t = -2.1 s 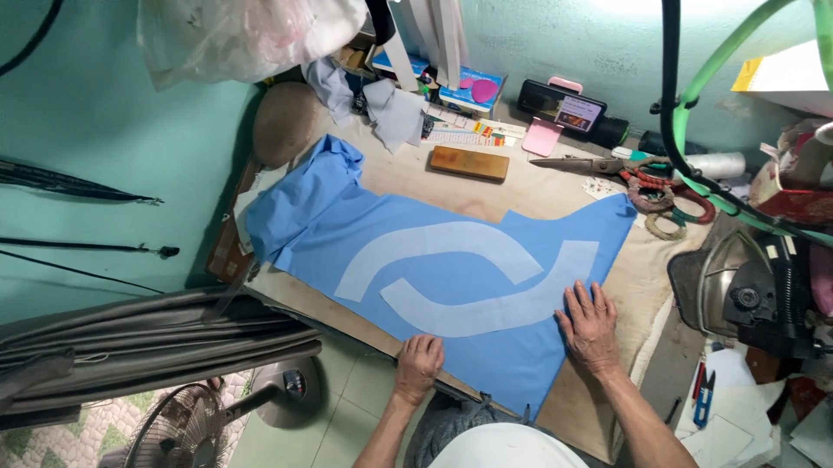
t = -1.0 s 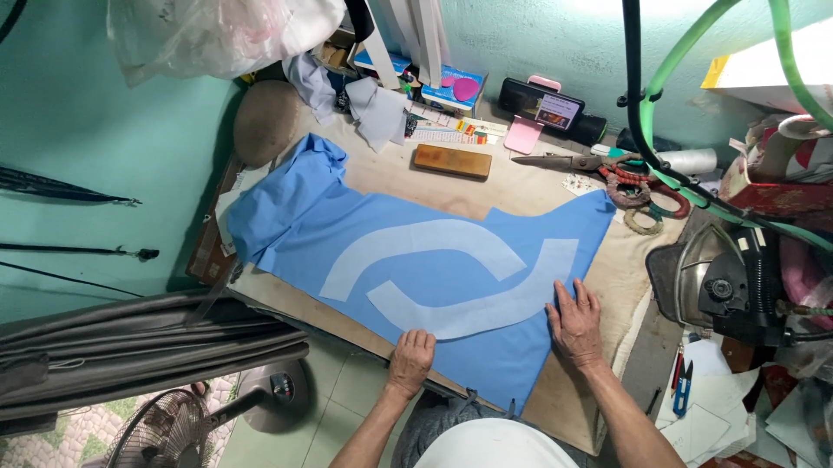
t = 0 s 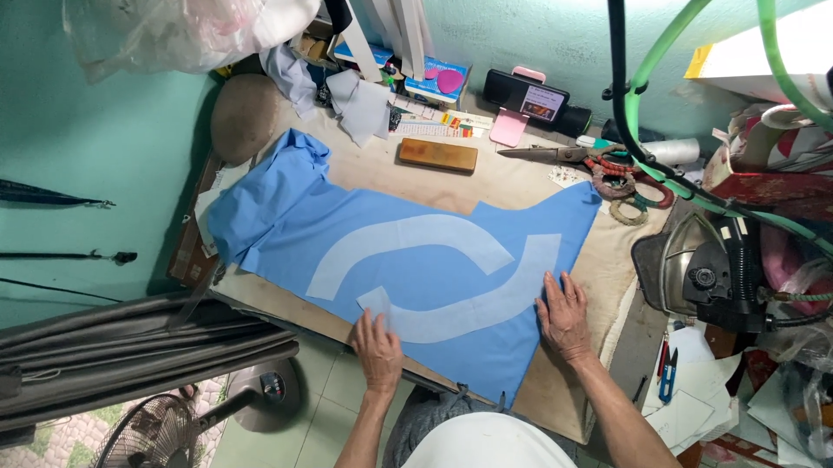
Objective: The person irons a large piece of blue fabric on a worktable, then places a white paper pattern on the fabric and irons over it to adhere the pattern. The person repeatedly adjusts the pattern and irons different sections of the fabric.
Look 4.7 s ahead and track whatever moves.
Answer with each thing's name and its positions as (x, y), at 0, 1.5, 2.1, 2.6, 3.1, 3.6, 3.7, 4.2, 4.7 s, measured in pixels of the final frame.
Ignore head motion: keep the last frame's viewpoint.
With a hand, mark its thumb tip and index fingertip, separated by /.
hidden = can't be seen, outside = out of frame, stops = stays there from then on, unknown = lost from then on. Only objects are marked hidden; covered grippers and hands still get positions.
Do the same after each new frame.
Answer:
left hand: (389, 333)/(385, 315) (405, 338)/(407, 326) (398, 332)/(389, 319) (387, 324)/(386, 313) (384, 340)/(378, 333) (381, 336)/(367, 325) (385, 334)/(368, 324) (414, 344)/(403, 329) (439, 362)/(422, 336)
right hand: (537, 299)/(543, 278) (519, 330)/(521, 305) (514, 337)/(516, 309) (511, 343)/(513, 311) (510, 343)/(514, 309) (510, 341)/(516, 307) stops

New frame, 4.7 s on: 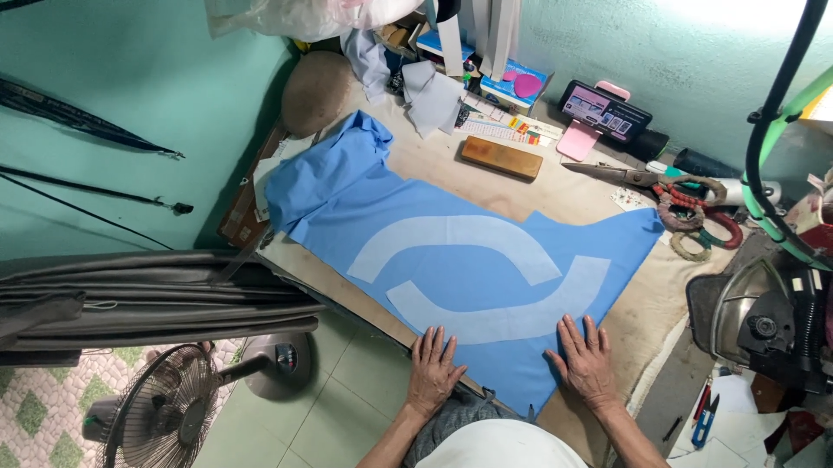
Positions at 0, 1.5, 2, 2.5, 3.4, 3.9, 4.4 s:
left hand: (467, 364)/(456, 335) (439, 330)/(431, 310) (501, 367)/(501, 335) (501, 367)/(501, 335) (527, 374)/(523, 333) stops
right hand: (546, 352)/(559, 321) (546, 341)/(560, 311) (557, 327)/(573, 298) (559, 312)/(580, 280) (615, 272)/(617, 272) (608, 269)/(608, 290) (594, 284)/(603, 294)

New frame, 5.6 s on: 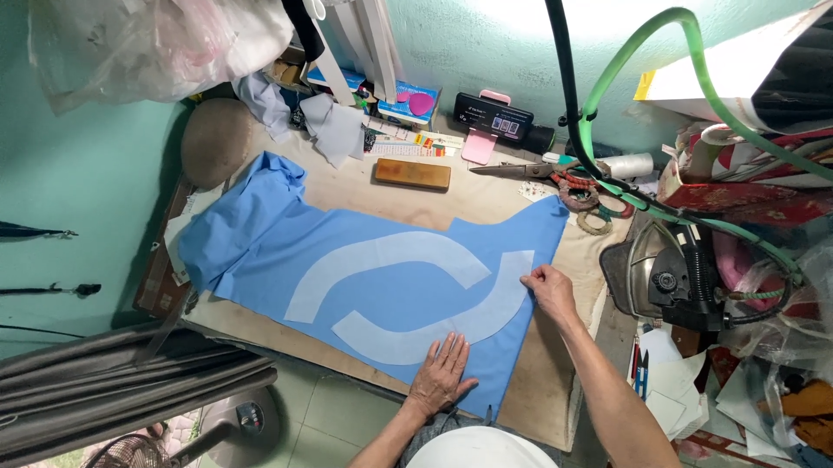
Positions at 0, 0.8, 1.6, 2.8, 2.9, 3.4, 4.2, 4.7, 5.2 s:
left hand: (480, 379)/(469, 342) (469, 380)/(458, 344) (418, 398)/(406, 361) (465, 382)/(453, 345) (464, 381)/(453, 344) (466, 380)/(455, 344) (466, 380)/(456, 345) (463, 374)/(456, 345) (471, 355)/(471, 342)
right hand: (522, 277)/(533, 284) (478, 347)/(467, 325) (449, 374)/(440, 342) (486, 356)/(483, 315) (500, 339)/(502, 296) (514, 300)/(530, 261) (502, 340)/(509, 304) (548, 308)/(550, 302) (537, 293)/(543, 297)

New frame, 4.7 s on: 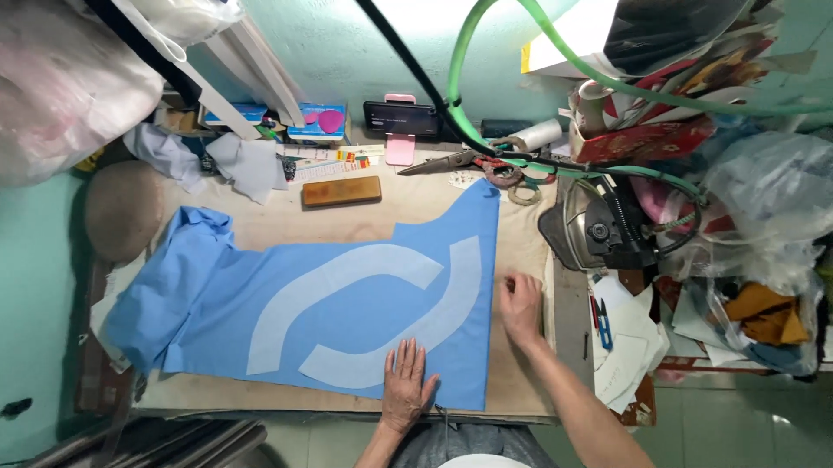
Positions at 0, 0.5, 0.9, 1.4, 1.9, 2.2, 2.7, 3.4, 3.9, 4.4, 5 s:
left hand: (439, 372)/(424, 346) (441, 351)/(437, 339) (442, 342)/(441, 337) (443, 341)/(443, 347) (443, 341)/(443, 348) (445, 342)/(443, 343) (446, 339)/(445, 348) (458, 353)/(447, 331) (458, 355)/(446, 332) (463, 357)/(448, 334) (359, 376)/(348, 352)
right hand: (502, 285)/(503, 278) (489, 274)/(496, 276) (479, 255)/(490, 267) (473, 252)/(491, 260) (478, 257)/(486, 260) (479, 258)/(486, 260) (480, 258)/(486, 259) (480, 256)/(485, 258) (479, 256)/(484, 256) (462, 335)/(447, 313) (451, 352)/(435, 332)

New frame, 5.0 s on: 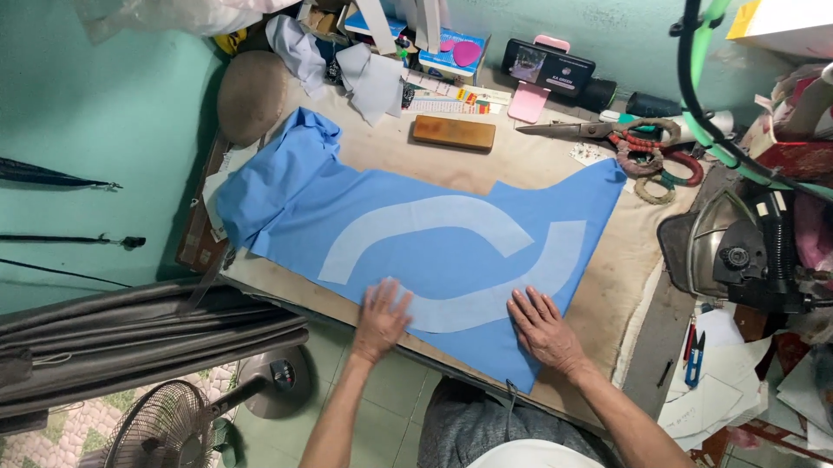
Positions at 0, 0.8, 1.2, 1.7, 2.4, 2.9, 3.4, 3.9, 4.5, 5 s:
steam iron with black handle: (743, 251) (743, 251) (743, 251) (743, 251) (746, 254) (748, 257) (753, 270) (746, 264) (742, 254) (740, 255)
left hand: (415, 317)/(412, 291) (474, 342)/(476, 324) (475, 346)/(478, 326) (476, 343)/(476, 321) (732, 269)/(748, 246) (739, 272)/(747, 252) (517, 156)/(525, 145) (460, 182)/(473, 157) (476, 368)/(479, 347) (431, 375)/(434, 356)
right hand: (514, 326)/(505, 301) (492, 345)/(486, 313) (539, 301)/(546, 266) (557, 259)/(580, 228) (758, 262)/(766, 269) (784, 265)/(786, 281) (768, 251)/(765, 269) (761, 245)/(776, 260) (758, 244)/(779, 252) (741, 235)/(780, 245)

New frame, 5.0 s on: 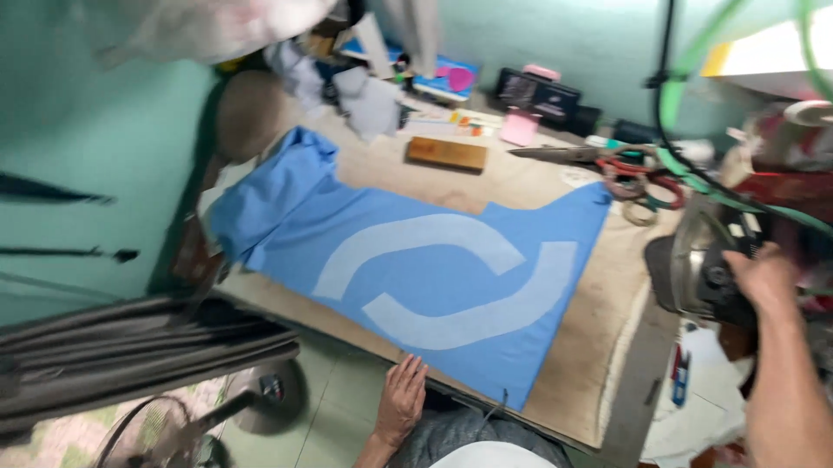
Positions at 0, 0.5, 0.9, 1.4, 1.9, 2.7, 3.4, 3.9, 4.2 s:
steam iron with black handle: (722, 266) (726, 259) (729, 259) (546, 343) (498, 341) (460, 340) (396, 317) (411, 326) (481, 351)
left hand: (425, 382)/(429, 363) (393, 394)/(395, 379) (396, 383)/(398, 367) (445, 362)/(448, 344) (436, 350)/(439, 335) (385, 324)/(387, 309) (329, 323)/(333, 308) (352, 321)/(354, 306) (386, 324)/(391, 311)
right hand: (722, 247)/(758, 257) (726, 240)/(751, 246) (722, 246)/(752, 258) (551, 339)/(559, 322) (492, 353)/(496, 339) (447, 359)/(453, 343) (377, 324)/(385, 312) (405, 334)/(403, 329) (471, 358)/(476, 349)

